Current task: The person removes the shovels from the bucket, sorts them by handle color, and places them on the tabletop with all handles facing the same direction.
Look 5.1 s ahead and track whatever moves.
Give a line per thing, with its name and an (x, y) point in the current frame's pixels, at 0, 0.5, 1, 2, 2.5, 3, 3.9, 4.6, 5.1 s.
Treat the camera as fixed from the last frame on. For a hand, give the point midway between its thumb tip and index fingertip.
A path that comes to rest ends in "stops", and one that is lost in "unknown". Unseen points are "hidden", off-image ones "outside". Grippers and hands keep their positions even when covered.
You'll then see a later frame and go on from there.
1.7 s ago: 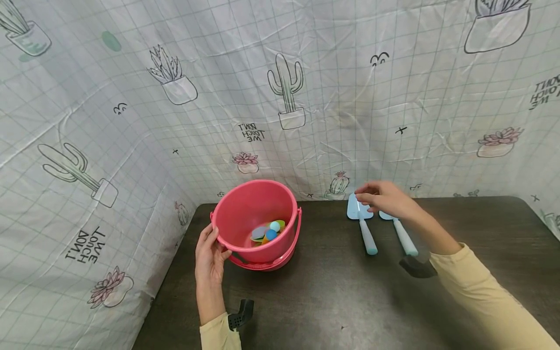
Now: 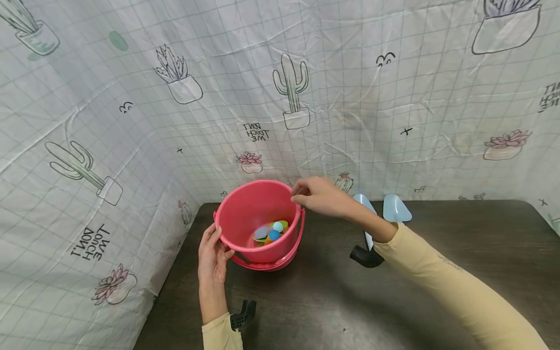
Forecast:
right hand: (301, 198) (285, 203) (278, 207) (276, 216) (276, 220) (273, 230) (276, 225) (274, 221) (271, 216)

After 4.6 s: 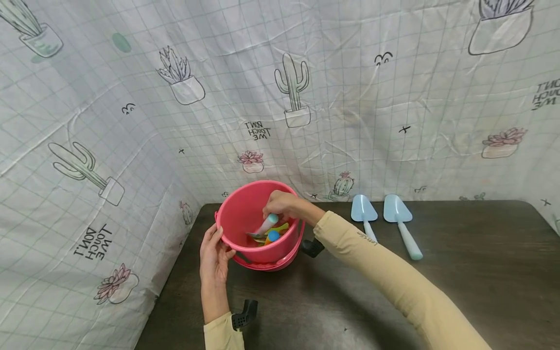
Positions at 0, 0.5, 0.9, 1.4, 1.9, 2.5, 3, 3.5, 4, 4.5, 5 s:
light blue toy shovel with white handle: (265, 227) (265, 221) (261, 215) (255, 222) (255, 220) (259, 209) (262, 202) (271, 194) (280, 187) (293, 181) (316, 177)
right hand: (276, 218) (273, 213) (273, 206) (271, 213) (273, 211) (279, 202) (285, 194) (291, 192) (301, 188) (314, 180) (337, 180)

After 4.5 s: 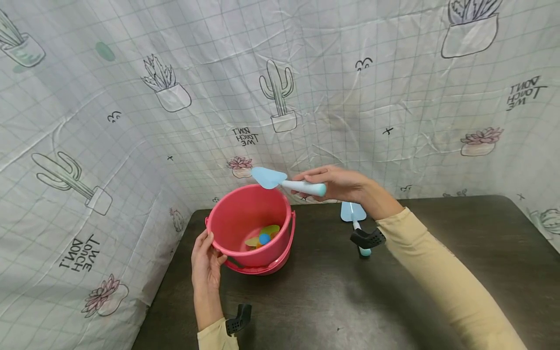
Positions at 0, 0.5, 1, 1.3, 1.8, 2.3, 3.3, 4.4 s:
light blue toy shovel with white handle: (287, 184) (311, 178) (346, 176) (366, 174) (397, 167) (408, 164) (432, 175) (442, 199)
right hand: (307, 181) (329, 179) (358, 180) (377, 178) (403, 175) (414, 175) (439, 189) (446, 212)

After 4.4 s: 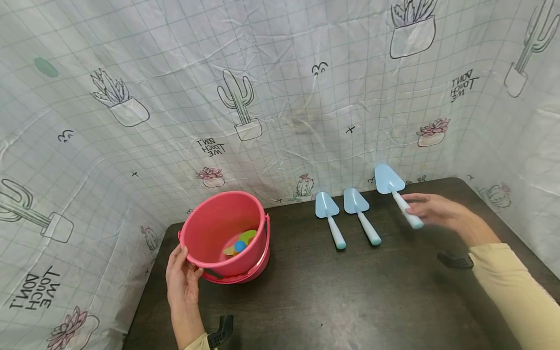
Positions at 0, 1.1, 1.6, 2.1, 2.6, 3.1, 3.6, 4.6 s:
light blue toy shovel with white handle: (398, 198) (394, 213) (388, 210) (381, 212) stops
right hand: (410, 204) (411, 216) (410, 220) unknown

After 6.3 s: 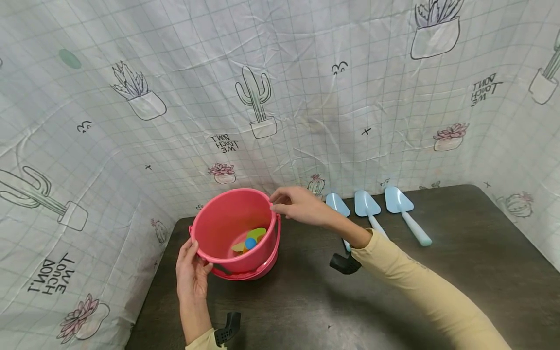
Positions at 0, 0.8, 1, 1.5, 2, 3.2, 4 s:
right hand: (279, 206) (260, 210) (255, 213) (245, 220) (243, 225) (242, 237) (241, 246)

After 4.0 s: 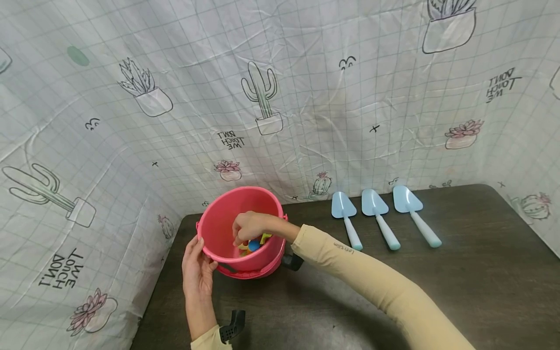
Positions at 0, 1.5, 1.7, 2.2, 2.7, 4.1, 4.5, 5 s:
green toy shovel with yellow handle and blue tip: (249, 250) (246, 251) (245, 249) (245, 243) (241, 234) (256, 213) (265, 211) (281, 206)
right hand: (246, 244) (254, 246) (253, 244) (249, 239) (248, 228) (273, 205) (280, 201) (294, 203)

